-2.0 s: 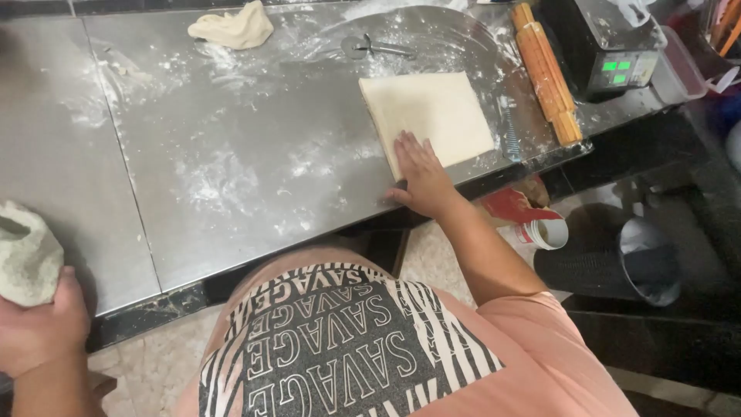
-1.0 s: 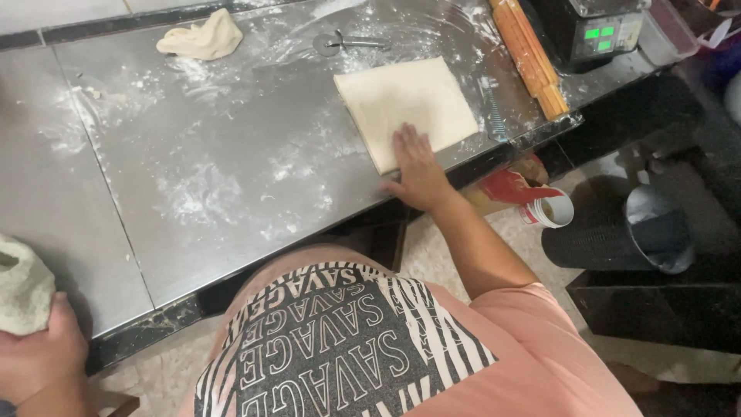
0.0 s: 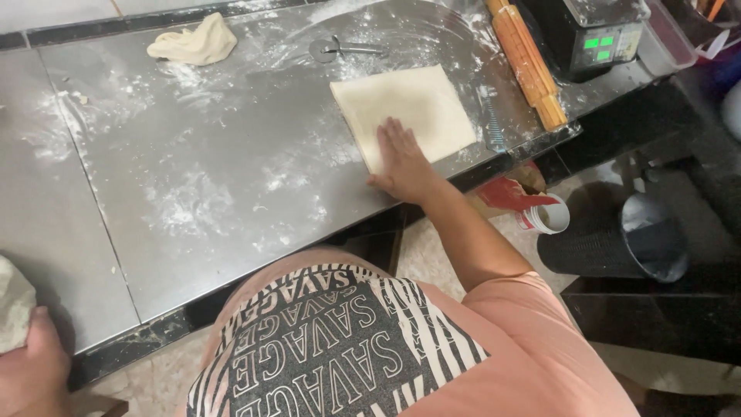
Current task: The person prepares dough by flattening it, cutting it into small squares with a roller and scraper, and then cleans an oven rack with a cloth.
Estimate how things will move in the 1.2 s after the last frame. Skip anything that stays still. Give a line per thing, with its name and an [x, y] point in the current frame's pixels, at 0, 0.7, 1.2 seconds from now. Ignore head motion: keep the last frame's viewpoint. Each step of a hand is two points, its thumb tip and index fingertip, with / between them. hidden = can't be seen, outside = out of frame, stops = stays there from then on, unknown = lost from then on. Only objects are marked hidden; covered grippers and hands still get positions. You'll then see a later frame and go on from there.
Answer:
left hand: [36, 308]/[23, 339] [39, 315]/[34, 339] [33, 290]/[20, 310]
right hand: [365, 179]/[380, 127] [402, 103]/[430, 75] [348, 122]/[361, 81]

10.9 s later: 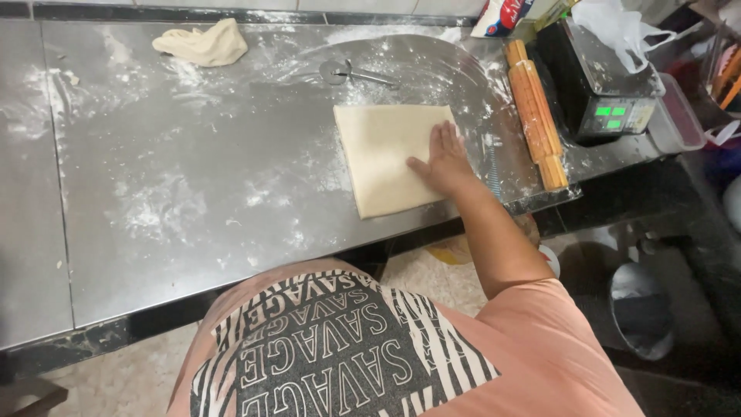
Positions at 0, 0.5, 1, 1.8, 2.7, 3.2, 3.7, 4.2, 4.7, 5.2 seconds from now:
right hand: [407, 159]/[436, 130] [409, 119]/[436, 103] [433, 89]/[450, 59] [504, 319]/[490, 292] outside outside outside outside outside outside

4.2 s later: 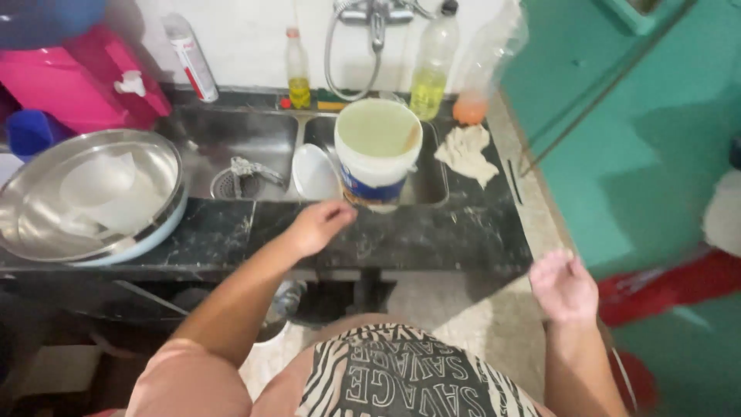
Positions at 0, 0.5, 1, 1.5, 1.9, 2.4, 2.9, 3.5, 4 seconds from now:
left hand: [350, 216]/[354, 215] [392, 8]/outside [382, 1]/outside [364, 51]/[384, 80] [389, 61]/[381, 67] [359, 69]/[371, 83] [369, 15]/[358, 15] [338, 97]/[341, 102] [303, 240]/[306, 214]
right hand: [574, 253]/[568, 255] [441, 67]/[407, 80] [374, 72]/[371, 76] [346, 79]/[352, 96] [384, 55]/[374, 65] [356, 64]/[355, 80] [369, 83]/[366, 72] [436, 48]/[426, 34] [445, 168]/[436, 148]

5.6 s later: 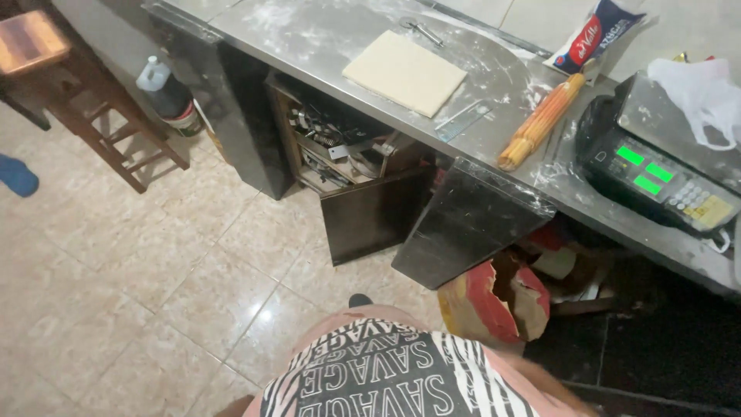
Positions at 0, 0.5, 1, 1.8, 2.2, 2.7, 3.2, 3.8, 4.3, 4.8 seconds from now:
pale green cloth: hidden outside outside outside outside outside outside [2, 40] outside [23, 61]
right hand: [460, 309]/[485, 275] [408, 252]/[407, 241] [343, 215]/[347, 210] [274, 99]/[273, 97] [254, 47]/[251, 43] [188, 29]/[185, 27] outside [51, 38]/[46, 57] [77, 83]/[72, 90] [214, 54]/[221, 47]

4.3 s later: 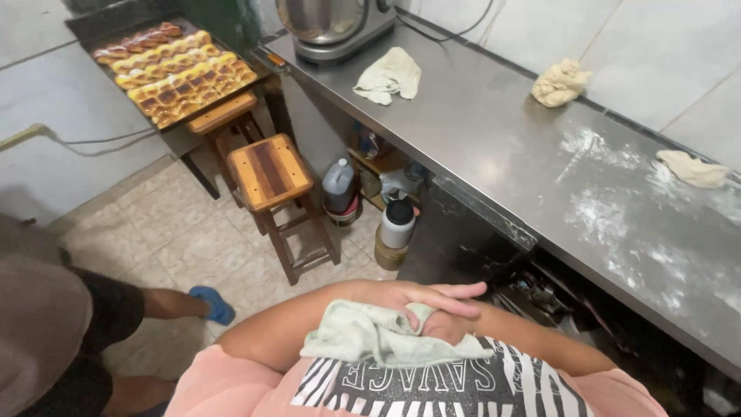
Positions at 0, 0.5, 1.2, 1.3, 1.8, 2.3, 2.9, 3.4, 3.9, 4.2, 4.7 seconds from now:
pale green cloth: [376, 334] [378, 297] [519, 154] [520, 153] [521, 155] [510, 171] [535, 162] [536, 161] stops
left hand: [419, 327]/[473, 310] [371, 301]/[404, 286] [527, 168]/[507, 153] [525, 170]/[508, 153] [518, 168]/[510, 153] [506, 169]/[483, 170] [526, 166]/[512, 161] [529, 166]/[514, 149] stops
right hand: [425, 325]/[403, 319] [613, 318]/[600, 291] outside outside outside outside outside outside outside outside outside

